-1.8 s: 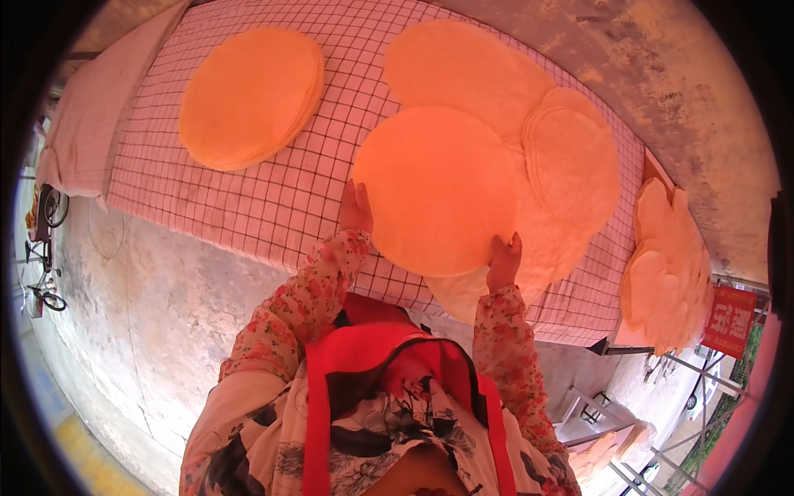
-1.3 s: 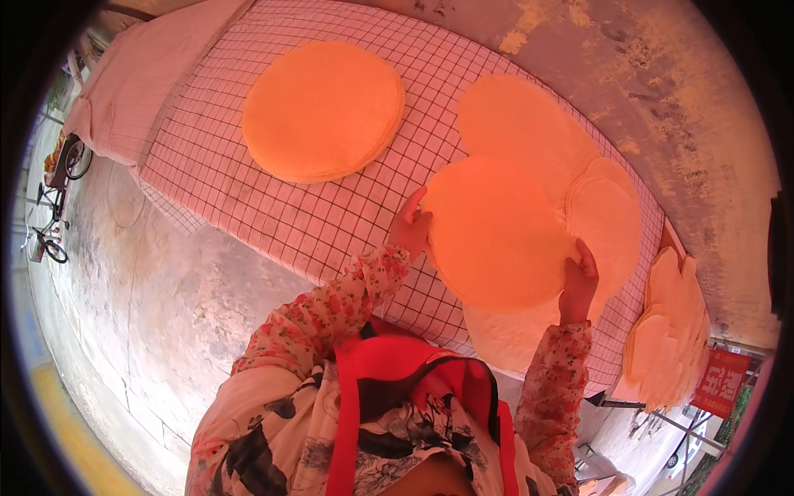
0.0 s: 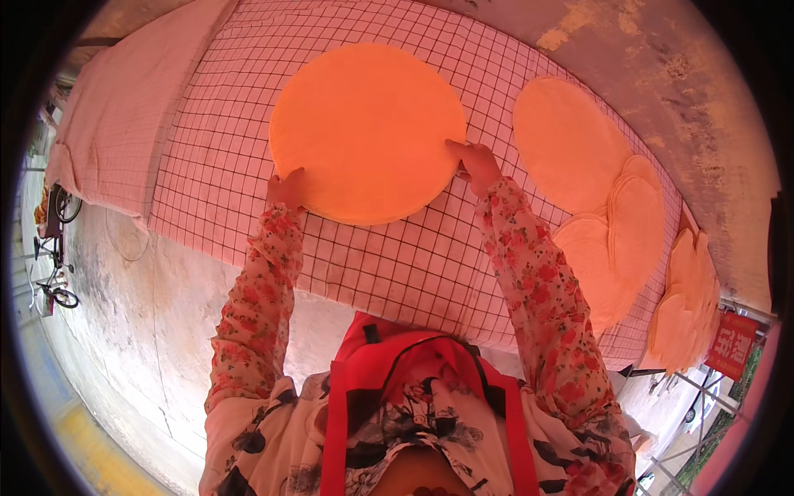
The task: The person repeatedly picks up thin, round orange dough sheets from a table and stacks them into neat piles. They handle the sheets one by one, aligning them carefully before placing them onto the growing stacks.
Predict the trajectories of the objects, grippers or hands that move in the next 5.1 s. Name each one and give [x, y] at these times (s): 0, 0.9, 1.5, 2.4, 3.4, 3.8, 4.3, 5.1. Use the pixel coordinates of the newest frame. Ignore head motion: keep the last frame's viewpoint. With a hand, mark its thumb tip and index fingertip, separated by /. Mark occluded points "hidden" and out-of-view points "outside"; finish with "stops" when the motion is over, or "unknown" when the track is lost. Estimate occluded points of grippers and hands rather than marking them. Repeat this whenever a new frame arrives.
thick neat stack of orange dough sheets: [367, 139] [360, 135] [413, 194] [374, 197] [439, 243] stops
bunch of round orange dough sheets: [636, 219] [636, 219] [636, 219] [636, 219] [656, 213] [612, 290] [609, 292] [600, 287]
left hand: [301, 169]/[286, 175] [289, 172]/[292, 170] [323, 222]/[328, 211] [303, 226]/[311, 218] [489, 336]/[477, 331] [525, 330]/[521, 327] [539, 313]/[529, 312] [568, 304]/[567, 299]
right hand: [447, 143]/[452, 147] [432, 134]/[428, 138] [481, 212]/[475, 211] [596, 289]/[602, 282] [667, 223]/[665, 213] [587, 317]/[584, 309] [613, 286]/[610, 269] [578, 315]/[578, 299]

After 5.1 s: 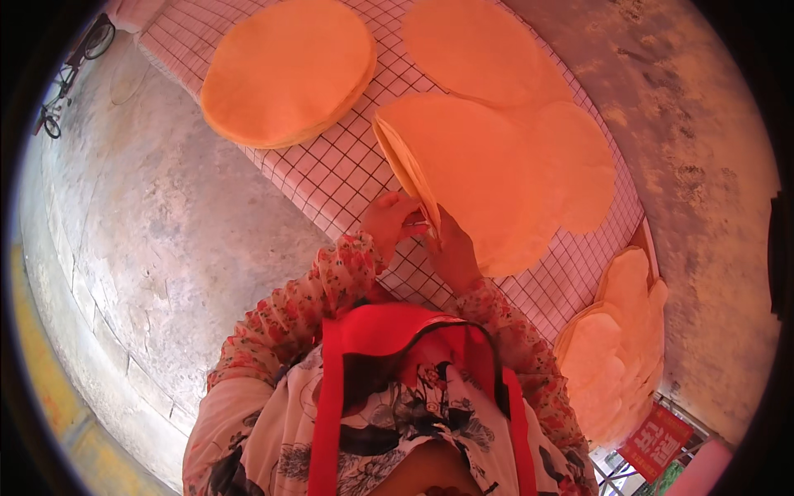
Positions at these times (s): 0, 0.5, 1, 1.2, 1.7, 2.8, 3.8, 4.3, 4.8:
bunch of round orange dough sheets: [457, 174] [582, 113] [503, 194] [505, 193] [515, 173] [504, 229] [501, 213] [489, 212] [565, 191]
loose pile of orange dough sheets: [465, 184] [465, 184] [505, 212] [509, 211] [525, 189] [527, 271] [483, 218] [482, 200] [481, 212]
left hand: [414, 199]/[419, 199] [419, 210]/[412, 213] [429, 214]/[417, 211] [431, 204]/[429, 204] [451, 198]/[455, 202] [426, 208]/[427, 193] [415, 218]/[419, 216] [422, 222]/[426, 222] [422, 217]/[422, 208]
right hand: [429, 228]/[436, 205] [600, 180]/[594, 151] [483, 244]/[478, 227] [481, 244]/[480, 227] [523, 201]/[529, 187] [584, 232]/[572, 222] [461, 235]/[463, 231] [432, 240]/[443, 223] [610, 238]/[610, 224]

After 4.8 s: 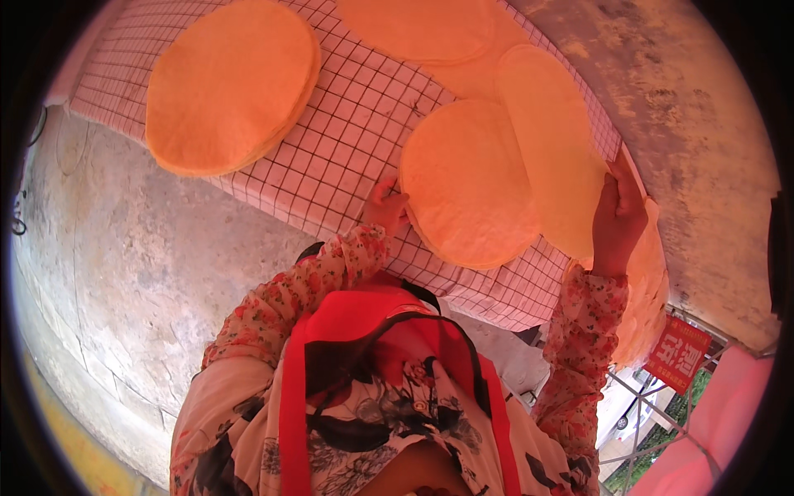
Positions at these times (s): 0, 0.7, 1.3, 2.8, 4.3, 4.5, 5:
bunch of round orange dough sheets: [553, 146] [481, 180] [512, 165] [495, 169] [559, 153] [576, 139] [482, 181]
left hand: [406, 192]/[403, 183] [420, 213]/[418, 197] [422, 213]/[419, 199] [423, 208]/[424, 202] [413, 202]/[416, 205] [409, 205]/[414, 205] [413, 209]/[420, 204]
right hand: [602, 180]/[599, 166] [450, 229]/[451, 220] [550, 195]/[548, 183] [477, 207]/[475, 186] [604, 193]/[602, 173] [582, 211]/[582, 183] [448, 224]/[447, 207]

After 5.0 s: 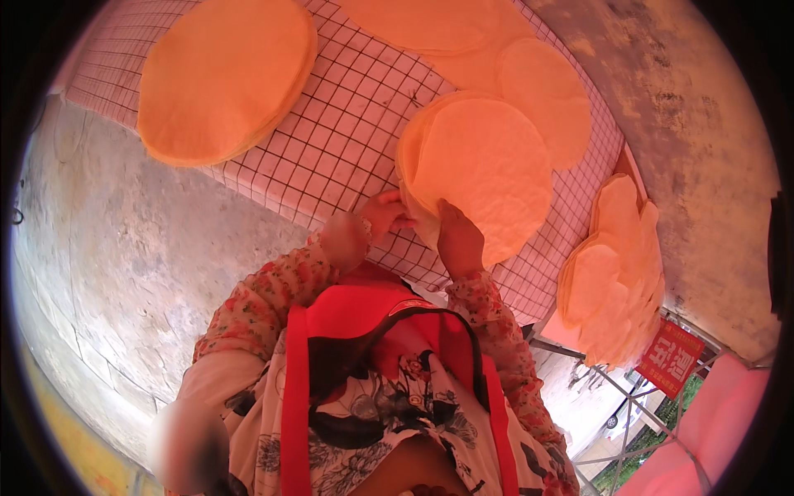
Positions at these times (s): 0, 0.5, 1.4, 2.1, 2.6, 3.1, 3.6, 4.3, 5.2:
bunch of round orange dough sheets: [481, 177] [527, 143] [499, 168] [485, 179] [589, 150] [484, 184] [486, 182] [477, 182] [483, 175]
right hand: [445, 220]/[444, 202] [548, 213]/[549, 187] [513, 201]/[514, 185] [457, 208]/[458, 196] [562, 208]/[561, 186] [441, 218]/[444, 204] [436, 212]/[445, 199] [423, 219]/[428, 204] [471, 203]/[464, 198]

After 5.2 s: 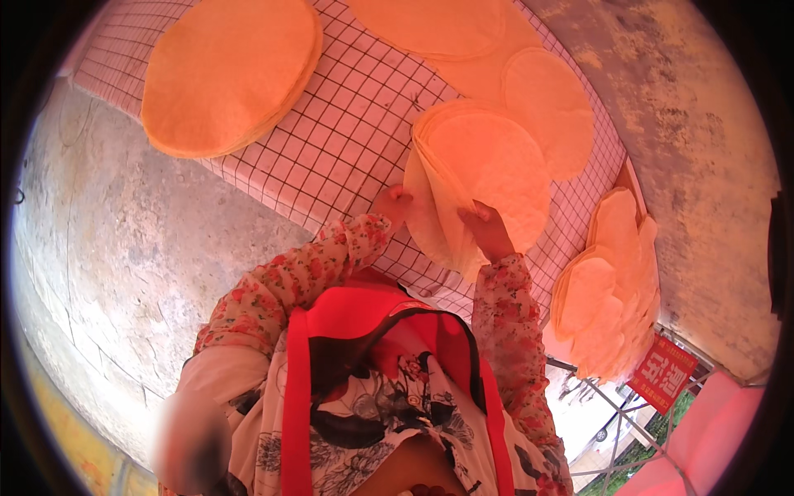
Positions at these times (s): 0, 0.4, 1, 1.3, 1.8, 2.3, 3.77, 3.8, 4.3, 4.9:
bunch of round orange dough sheets: [481, 181] [593, 173] [479, 189] [478, 189] [479, 187] [483, 185] [459, 170] [457, 170] [467, 172] outside
left hand: [410, 197]/[417, 194] [408, 194]/[416, 191] [407, 194]/[417, 193] [404, 175]/[411, 174] [408, 178]/[416, 178] [424, 187]/[426, 182] [386, 170]/[391, 162] [384, 171]/[389, 162] [384, 173]/[387, 154] [137, 95]/[139, 73]
right hand: [468, 209]/[461, 203] [628, 236]/[626, 214] [432, 232]/[434, 214] [422, 229]/[435, 210] [420, 175]/[431, 182] [428, 170]/[436, 179] [518, 219]/[513, 211] [518, 217]/[513, 209] [542, 207]/[556, 183] outside

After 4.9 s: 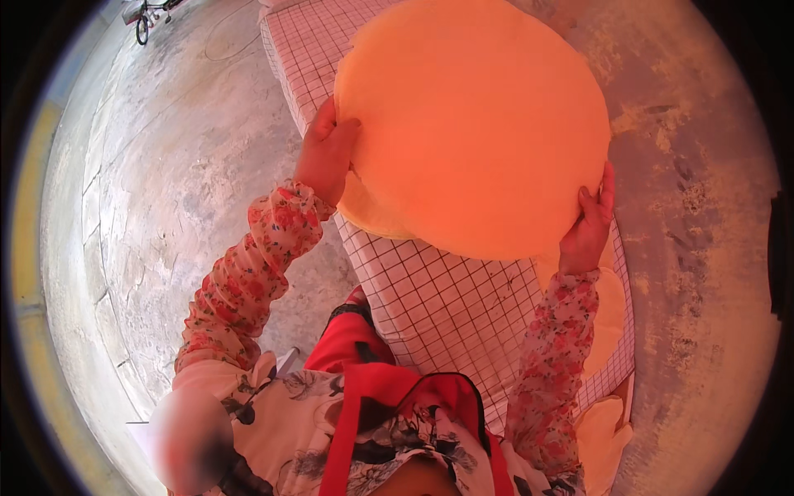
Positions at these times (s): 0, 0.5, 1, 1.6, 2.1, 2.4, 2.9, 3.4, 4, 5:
bunch of round orange dough sheets: [473, 126] [402, 156] hidden hidden hidden hidden hidden hidden hidden hidden
single round orange dough sheet: hidden hidden [399, 150] [399, 150] [399, 150] [399, 150] [398, 140] [422, 146] [399, 133] [431, 159]
left hand: [356, 132]/[363, 111] [317, 162]/[306, 155] [313, 141]/[312, 135] [319, 127]/[319, 126] [319, 120]/[317, 121] [330, 110]/[328, 112] [343, 115]/[345, 120] [342, 119]/[344, 122] [345, 123]/[344, 130] [333, 144]/[336, 136]
right hand: [577, 192]/[592, 164] [494, 183]/[502, 173] [486, 178]/[496, 173] [374, 194]/[382, 165] [357, 200]/[366, 171] [361, 203]/[371, 175] [344, 129]/[362, 129] [435, 128]/[430, 131] [354, 116]/[359, 114] [441, 144]/[440, 140]

